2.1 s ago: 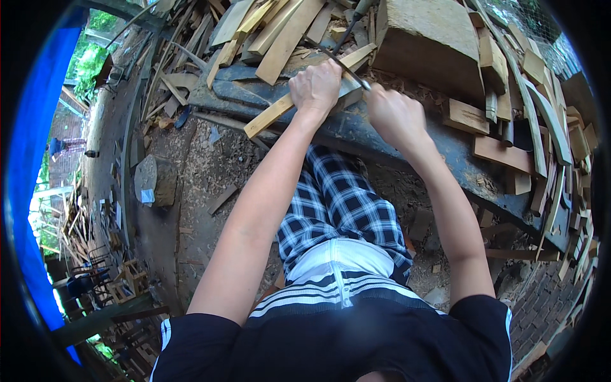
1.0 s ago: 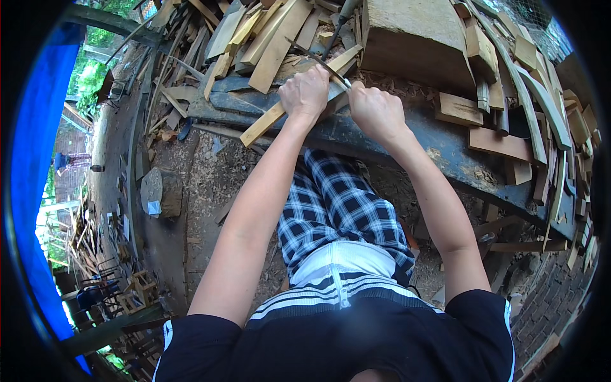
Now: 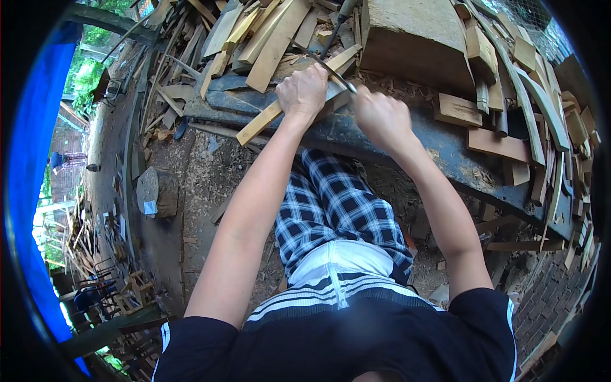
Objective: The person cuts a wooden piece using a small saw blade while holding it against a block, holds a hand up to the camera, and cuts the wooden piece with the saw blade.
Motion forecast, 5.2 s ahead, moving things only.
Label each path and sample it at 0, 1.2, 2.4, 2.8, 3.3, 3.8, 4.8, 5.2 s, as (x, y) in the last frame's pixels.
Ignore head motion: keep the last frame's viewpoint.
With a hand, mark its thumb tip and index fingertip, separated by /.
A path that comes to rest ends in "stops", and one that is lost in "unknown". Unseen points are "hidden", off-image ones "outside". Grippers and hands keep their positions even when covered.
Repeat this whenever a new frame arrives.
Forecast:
small narrow hand saw: (329, 69) (333, 69) (336, 74) (327, 66) (329, 67) (337, 74) (342, 79) (329, 69)

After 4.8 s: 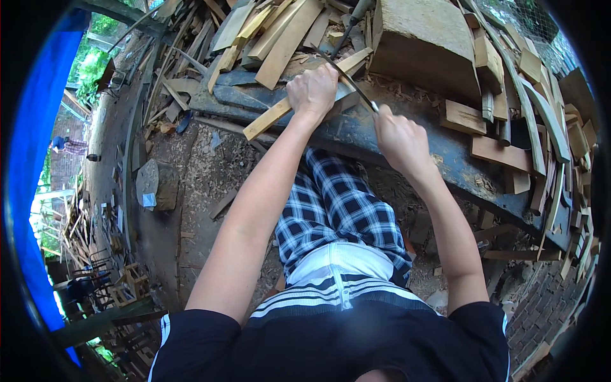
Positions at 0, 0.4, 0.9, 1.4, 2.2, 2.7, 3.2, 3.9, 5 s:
small narrow hand saw: (350, 81) (338, 70) (348, 78) (348, 79) (332, 61) (333, 64) (341, 72) (350, 78) (335, 61)
right hand: (378, 114)/(381, 116) (371, 106)/(375, 109) (375, 111)/(382, 115) (382, 118)/(385, 120) (369, 101)/(374, 102) (371, 105)/(376, 107) (375, 110)/(381, 113) (382, 117)/(387, 120) (370, 99)/(374, 101)

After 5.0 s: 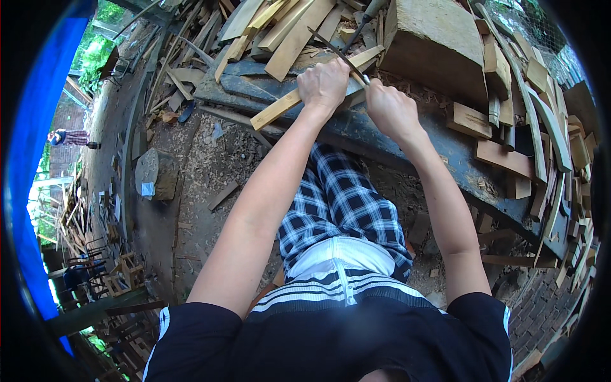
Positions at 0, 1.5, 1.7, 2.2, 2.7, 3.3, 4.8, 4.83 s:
small narrow hand saw: (343, 57) (341, 59) (354, 74) (355, 74) (349, 65) (338, 56) (353, 72) (356, 78)
right hand: (376, 96)/(380, 99) (375, 100)/(379, 102) (384, 116)/(388, 118) (385, 117)/(389, 120) (379, 105)/(383, 110) (369, 92)/(372, 94) (382, 115)/(386, 117) (384, 116)/(387, 117)

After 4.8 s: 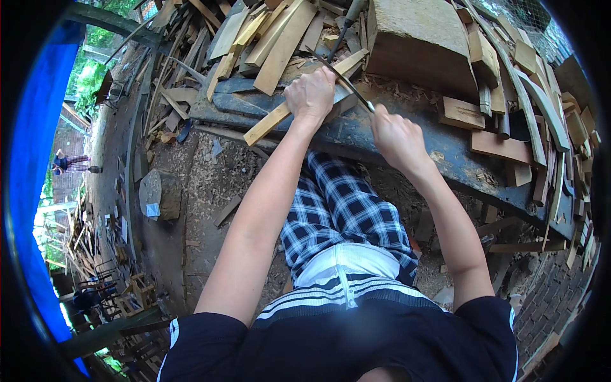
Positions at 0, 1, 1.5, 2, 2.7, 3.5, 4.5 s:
small narrow hand saw: (347, 83) (348, 83) (347, 82) (340, 72) (333, 72) (330, 63) (330, 65)
right hand: (378, 118)/(382, 119) (381, 120)/(385, 123) (380, 121)/(385, 123) (375, 110)/(379, 113) (367, 106)/(372, 110) (363, 98)/(368, 100) (364, 98)/(367, 99)

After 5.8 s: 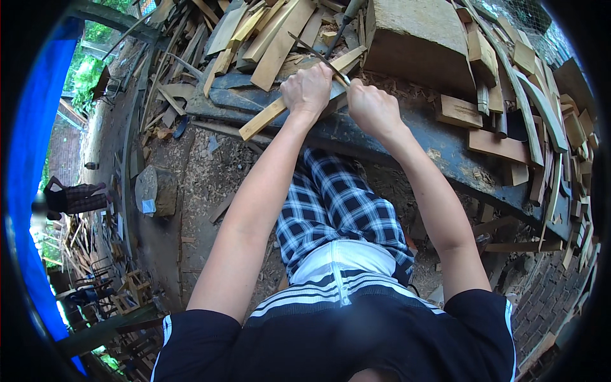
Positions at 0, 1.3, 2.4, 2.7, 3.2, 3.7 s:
small narrow hand saw: (324, 59) (321, 58) (336, 73) (325, 62) (330, 67) (335, 72)
right hand: (359, 94)/(364, 97) (355, 92)/(359, 94) (369, 113)/(374, 115) (362, 99)/(366, 102) (364, 104)/(368, 106) (368, 109)/(372, 110)

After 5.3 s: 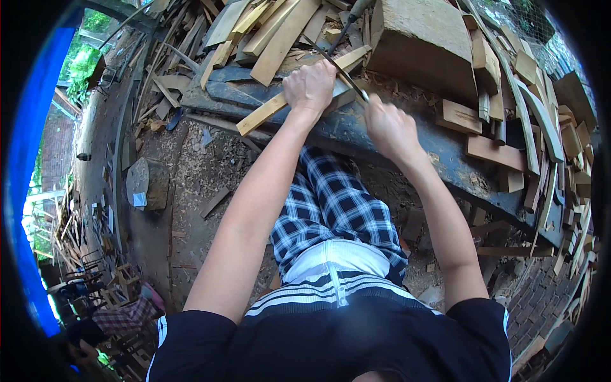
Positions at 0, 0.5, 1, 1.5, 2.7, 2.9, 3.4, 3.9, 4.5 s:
small narrow hand saw: (341, 71) (338, 66) (335, 62) (331, 59) (341, 74) (329, 55) (328, 56) (335, 65) (350, 83)
right hand: (371, 108)/(374, 111) (369, 104)/(373, 104) (368, 104)/(371, 105) (365, 100)/(368, 102) (374, 111)/(378, 114) (360, 91)/(365, 95) (362, 93)/(365, 95) (368, 103)/(372, 105) (379, 121)/(383, 125)

